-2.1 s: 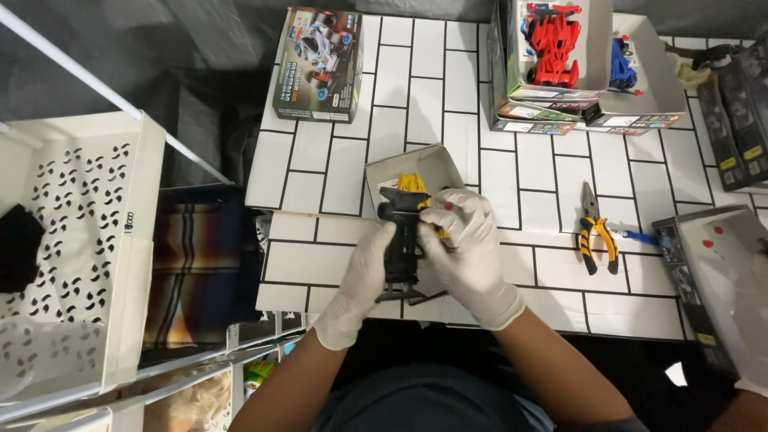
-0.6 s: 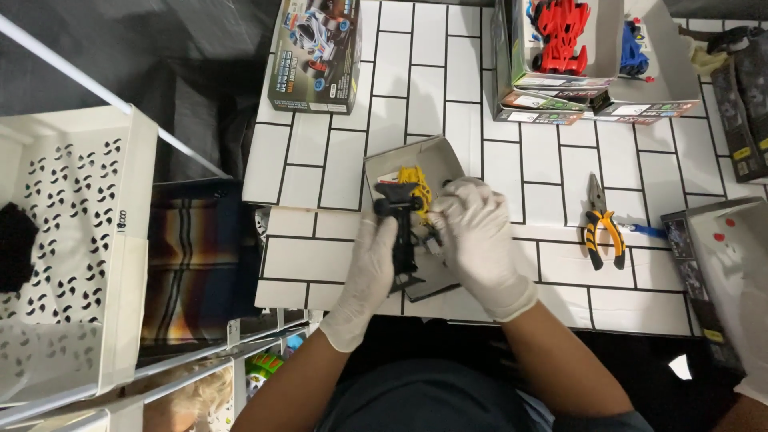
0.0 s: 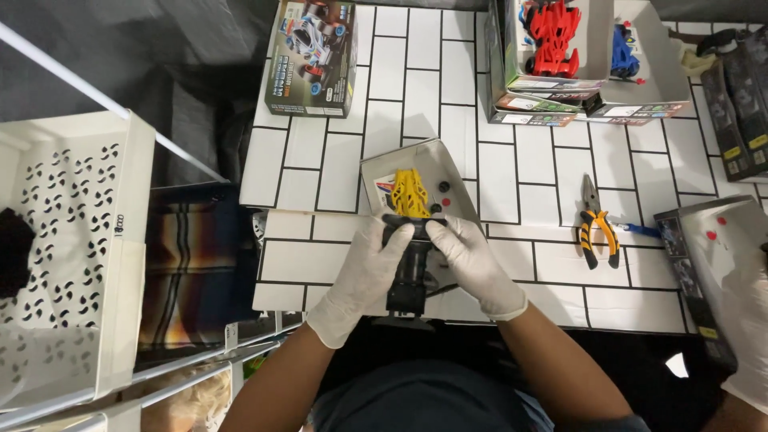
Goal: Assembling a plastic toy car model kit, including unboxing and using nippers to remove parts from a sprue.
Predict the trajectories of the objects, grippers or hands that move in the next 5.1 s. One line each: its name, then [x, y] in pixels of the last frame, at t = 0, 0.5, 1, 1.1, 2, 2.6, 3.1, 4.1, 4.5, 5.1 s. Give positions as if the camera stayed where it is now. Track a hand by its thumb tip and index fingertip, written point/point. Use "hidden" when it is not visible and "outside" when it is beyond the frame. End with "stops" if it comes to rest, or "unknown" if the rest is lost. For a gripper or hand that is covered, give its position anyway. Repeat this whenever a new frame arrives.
black toy car chassis: [410, 264] [291, 239] [343, 236] [343, 236] [343, 236] [343, 236] [343, 236] [378, 257] [346, 250] [352, 247]
left hand: [417, 222]/[415, 230] [284, 194]/[284, 195] [364, 217]/[337, 185] [408, 226]/[402, 195] [434, 218]/[438, 210] [439, 206]/[441, 206] [395, 225]/[399, 204] [391, 215]/[398, 200] [404, 227]/[391, 199] [411, 237]/[416, 231]
right hand: [421, 228]/[429, 258] [501, 220]/[498, 243] [474, 232]/[465, 219] [458, 240]/[453, 224] [437, 233]/[440, 226] [446, 225]/[447, 220] [461, 220]/[452, 212] [376, 228]/[382, 197] [430, 196]/[436, 184] [443, 262]/[434, 268]

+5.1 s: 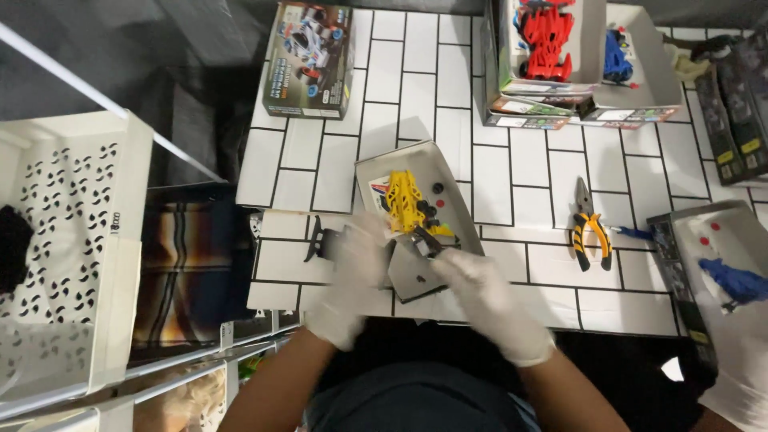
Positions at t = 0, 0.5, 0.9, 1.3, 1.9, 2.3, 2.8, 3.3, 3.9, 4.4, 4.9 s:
black toy car chassis: [336, 246] [336, 246] [336, 246] [336, 246] [336, 246] [336, 246] [331, 261] [423, 268] stops
left hand: [403, 241]/[409, 236] [408, 222]/[416, 211] [446, 224]/[457, 215] [454, 228]/[461, 229] [431, 214]/[446, 215] [413, 205]/[439, 219] [315, 266]/[295, 255] [377, 233]/[355, 209] [364, 180]/[360, 166] [367, 174]/[368, 160] [375, 177]/[368, 170]
right hand: [436, 266]/[427, 272] [440, 235]/[440, 211] [436, 241]/[447, 230] [446, 246]/[446, 235] [437, 227]/[438, 222] [460, 221]/[452, 215] [384, 260]/[383, 251] [473, 229]/[481, 220] [465, 216]/[471, 218] [470, 219]/[479, 220] [471, 211]/[476, 207]

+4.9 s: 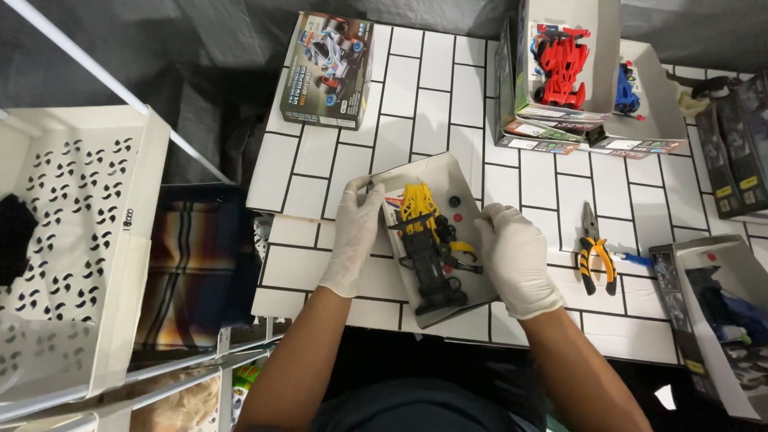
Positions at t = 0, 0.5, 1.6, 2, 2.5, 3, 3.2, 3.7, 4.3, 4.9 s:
grey cardboard box tray with kit parts: [437, 239] [449, 240] [443, 262] [445, 263] [445, 264] [445, 265] [446, 260] [452, 243] [451, 250] [446, 246]
left hand: [389, 185]/[380, 177] [378, 187]/[382, 186] [419, 174]/[432, 173] [421, 181]/[424, 183] [421, 184]/[421, 184] [428, 190]/[429, 182] [431, 195]/[435, 182] [431, 176]/[429, 156] [423, 188]/[430, 170] [413, 179]/[423, 175]
right hand: [479, 224]/[484, 220] [495, 217]/[498, 216] [467, 221]/[459, 213] [473, 217]/[468, 211] [472, 217]/[469, 211] [479, 221]/[476, 216] [479, 222]/[478, 212] [410, 203]/[419, 204] [397, 211]/[401, 207] [406, 190]/[407, 192]

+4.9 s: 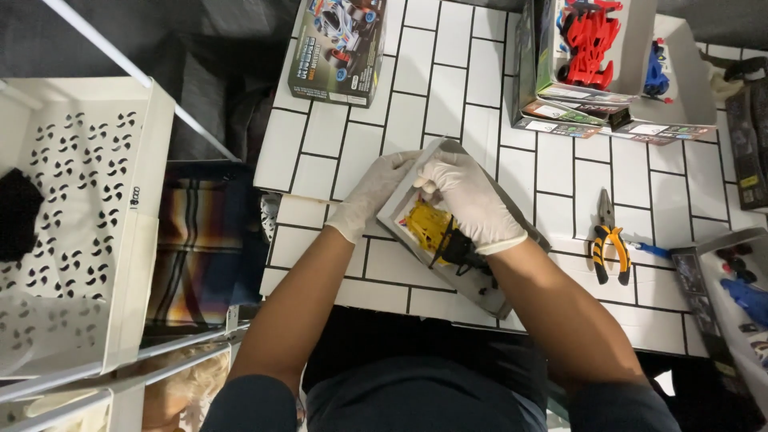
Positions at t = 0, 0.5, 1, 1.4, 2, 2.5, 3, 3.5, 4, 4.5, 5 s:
grey cardboard box tray with kit parts: [458, 230] [454, 224] [377, 165] [398, 191] [432, 201] [425, 249] [457, 263] [460, 266] hidden hidden hidden
printed toy car box lid: [526, 223] [473, 176] [458, 246] [583, 256] [495, 139] [444, 185] [440, 191] [460, 192] [464, 194] [468, 191] [479, 191]
left hand: [425, 161]/[435, 156] [391, 182]/[403, 156] [306, 153]/[297, 131] [333, 161]/[347, 143] [381, 181]/[360, 155] [354, 172]/[340, 155] [429, 288]/[417, 269] [432, 272]/[418, 266] [437, 274]/[420, 247] [444, 267]/[420, 224] [441, 265]/[424, 225]
right hand: [417, 172]/[418, 174] [476, 158]/[464, 158] [517, 244]/[530, 239] [695, 266]/[697, 247] [519, 192]/[538, 170] [427, 275]/[423, 231] [495, 201]/[501, 193] [497, 235]/[508, 224] [504, 236]/[513, 226] [511, 235]/[519, 226] [515, 238]/[519, 232]

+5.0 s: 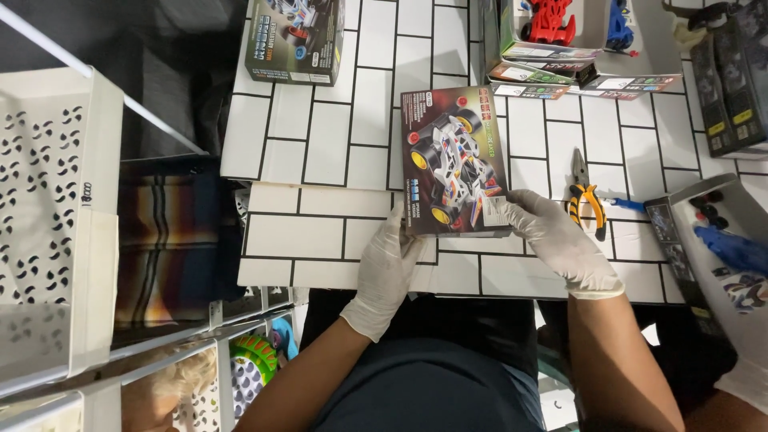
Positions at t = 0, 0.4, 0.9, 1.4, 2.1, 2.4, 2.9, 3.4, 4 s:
printed toy car box lid: [454, 161] [459, 164] [450, 161] [448, 156] [448, 156] [442, 150] [445, 145] stops
left hand: [420, 238]/[399, 199] [421, 238]/[400, 195] [462, 245]/[474, 200] [472, 211]/[501, 193] [471, 229]/[489, 195] [455, 196]/[429, 155] [460, 211]/[431, 160] [476, 226]/[475, 178] [480, 224]/[475, 177]
right hand: [489, 203]/[495, 198] [489, 208]/[501, 202] [493, 213]/[497, 201] [478, 236]/[487, 227] [499, 222]/[508, 198] [477, 209]/[497, 192] [466, 209]/[487, 194] [474, 206]/[498, 194] [483, 205]/[485, 196]

